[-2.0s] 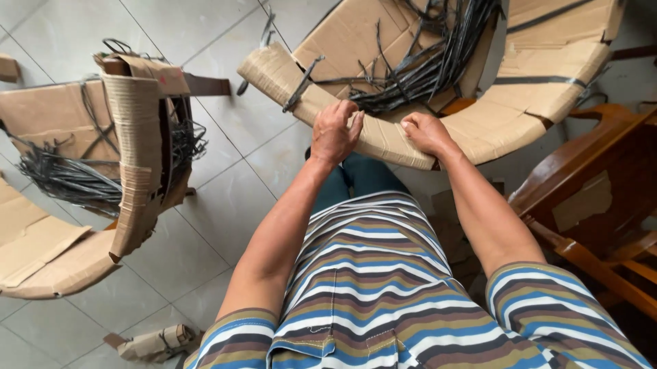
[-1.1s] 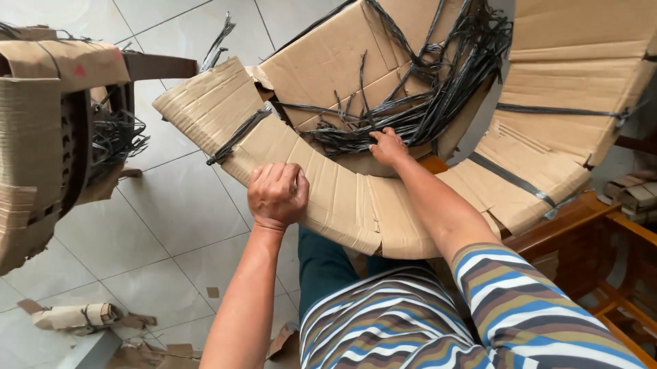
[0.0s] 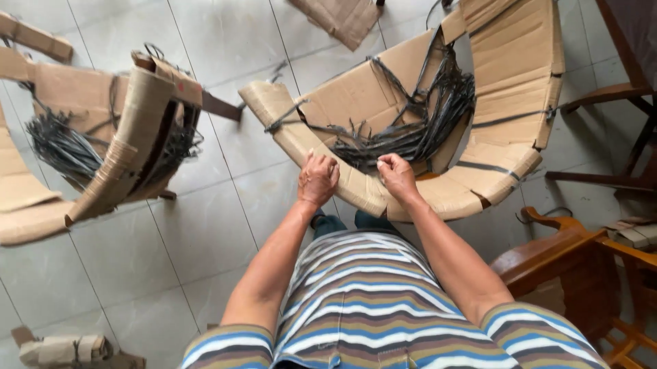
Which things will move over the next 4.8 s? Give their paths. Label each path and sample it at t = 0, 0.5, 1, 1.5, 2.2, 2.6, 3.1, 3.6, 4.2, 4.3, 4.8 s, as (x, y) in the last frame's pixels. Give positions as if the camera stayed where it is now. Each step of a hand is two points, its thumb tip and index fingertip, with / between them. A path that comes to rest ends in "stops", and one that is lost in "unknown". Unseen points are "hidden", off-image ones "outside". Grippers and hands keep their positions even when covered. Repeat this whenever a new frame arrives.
short black plastic tie string: (370, 160) (370, 159) (368, 151) (348, 154) (335, 160) (343, 160) (356, 152) (347, 153) (332, 153) (329, 157) (318, 160)
left hand: (338, 165)/(335, 164) (332, 179)/(324, 165) (314, 195)/(301, 176) (324, 188)/(322, 181) (330, 159)/(326, 152) (327, 180)/(323, 172) (306, 175)/(307, 183) (303, 170)/(307, 177) (330, 163)/(325, 154) (336, 161)/(329, 153) (323, 160)/(324, 162)
right hand: (379, 163)/(377, 159) (380, 165)/(378, 161) (378, 165)/(377, 160) (355, 155)/(352, 152) (339, 156)/(332, 161) (344, 156)/(344, 159) (361, 146)/(363, 151) (353, 146)/(355, 151) (338, 156)/(341, 158) (332, 158)/(335, 160) (324, 154)/(316, 150)

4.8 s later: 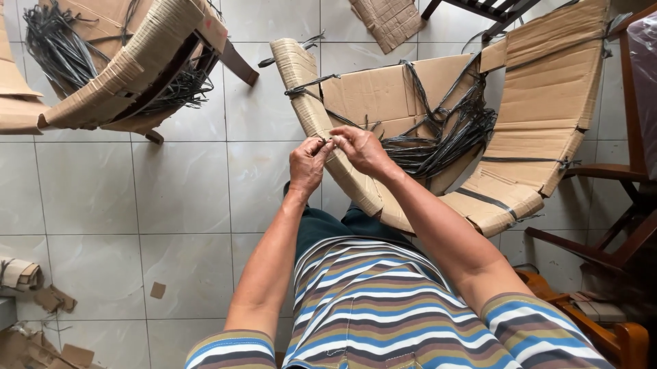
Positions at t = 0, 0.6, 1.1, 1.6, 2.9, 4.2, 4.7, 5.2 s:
short black plastic tie string: (327, 140) (325, 141) (315, 137) (322, 144) (317, 147) (326, 151) stops
left hand: (332, 142)/(333, 144) (320, 136)/(319, 138) (319, 137)/(321, 138) (316, 131)/(319, 140) (314, 128)/(322, 139) (325, 157)/(322, 159) (317, 161)/(316, 168) (315, 165)/(312, 169)
right hand: (336, 135)/(329, 129) (337, 136)/(333, 137) (326, 142)/(319, 134) (331, 143)/(329, 141) (322, 151)/(322, 152) (331, 146)/(331, 146) (336, 144)/(338, 145) (341, 142)/(345, 146)

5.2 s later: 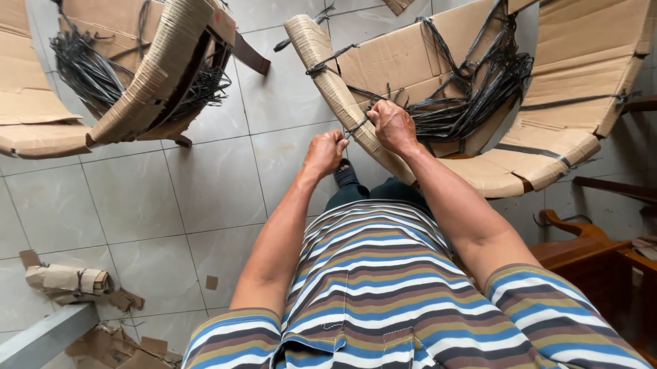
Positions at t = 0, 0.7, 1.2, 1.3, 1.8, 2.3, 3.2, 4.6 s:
short black plastic tie string: (355, 128) (364, 120) (363, 118) (365, 118) (362, 123) (357, 117) (358, 113) (356, 121)
left hand: (347, 141)/(343, 146) (361, 121)/(361, 121) (362, 125)/(366, 122) (364, 125)/(367, 121) (365, 125)/(365, 121) (356, 118)/(358, 114) (356, 128)/(350, 100) (353, 123)/(353, 120)
right hand: (371, 113)/(375, 117) (371, 116)/(372, 119) (367, 108)/(364, 108) (370, 109)/(362, 102) (365, 113)/(361, 115) (361, 119)/(357, 113) (359, 115)/(360, 114) (359, 120)/(358, 123)

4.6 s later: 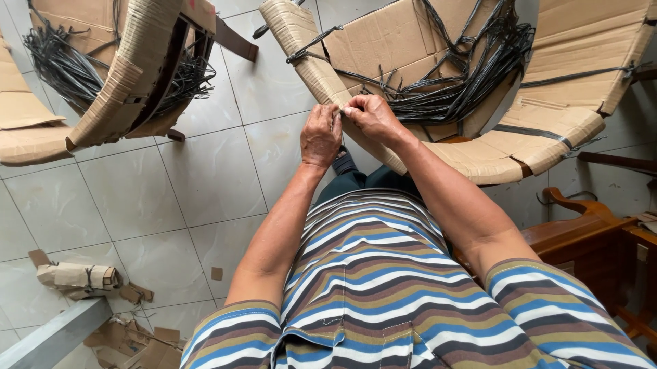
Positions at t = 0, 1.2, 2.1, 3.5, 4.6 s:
left hand: (338, 114)/(339, 111) (324, 105)/(329, 110) (336, 125)/(331, 131) (341, 104)/(339, 103) (336, 119)/(328, 95)
right hand: (345, 111)/(344, 113) (351, 93)/(346, 105) (354, 94)/(354, 106) (344, 109)/(343, 108) (341, 112)/(339, 111)

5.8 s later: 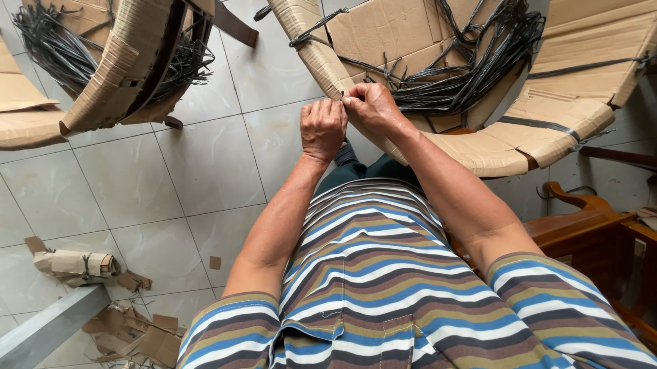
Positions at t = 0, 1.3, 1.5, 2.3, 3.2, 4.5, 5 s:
long black plastic tie string: hidden hidden hidden (466, 82) (521, 81) (503, 120) (494, 123)
left hand: (343, 107)/(339, 109) (356, 120)/(331, 123) (350, 121)/(324, 126) (349, 116)/(327, 122) (398, 115)/(380, 113) (433, 127)/(434, 113) (434, 147)/(437, 160)
right hand: (343, 100)/(344, 101) (441, 128)/(436, 130) (453, 119)/(451, 119) (470, 89)/(470, 82) (519, 92)/(506, 93) (533, 80)/(517, 93) (546, 68)/(529, 77)

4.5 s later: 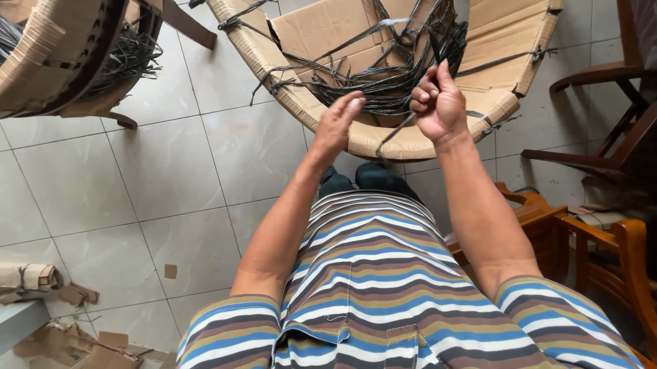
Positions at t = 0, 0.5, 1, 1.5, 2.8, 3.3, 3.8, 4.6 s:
long black plastic tie string: (423, 97) (416, 100) (413, 101) (385, 142) (348, 100) (336, 121) (335, 116) (325, 124)
left hand: (358, 102)/(363, 92) (361, 123)/(366, 136) (329, 140)/(333, 151) (310, 148)/(309, 144) (305, 148)/(301, 157) (317, 134)/(321, 146) (332, 127)/(333, 115) (330, 122)/(330, 127)
right hand: (445, 59)/(432, 71) (458, 50)/(444, 58) (486, 32)/(475, 27) (365, 94)/(360, 90) (360, 90)/(362, 100) (343, 121)/(345, 129) (340, 118)/(341, 126) (332, 114)/(325, 108)

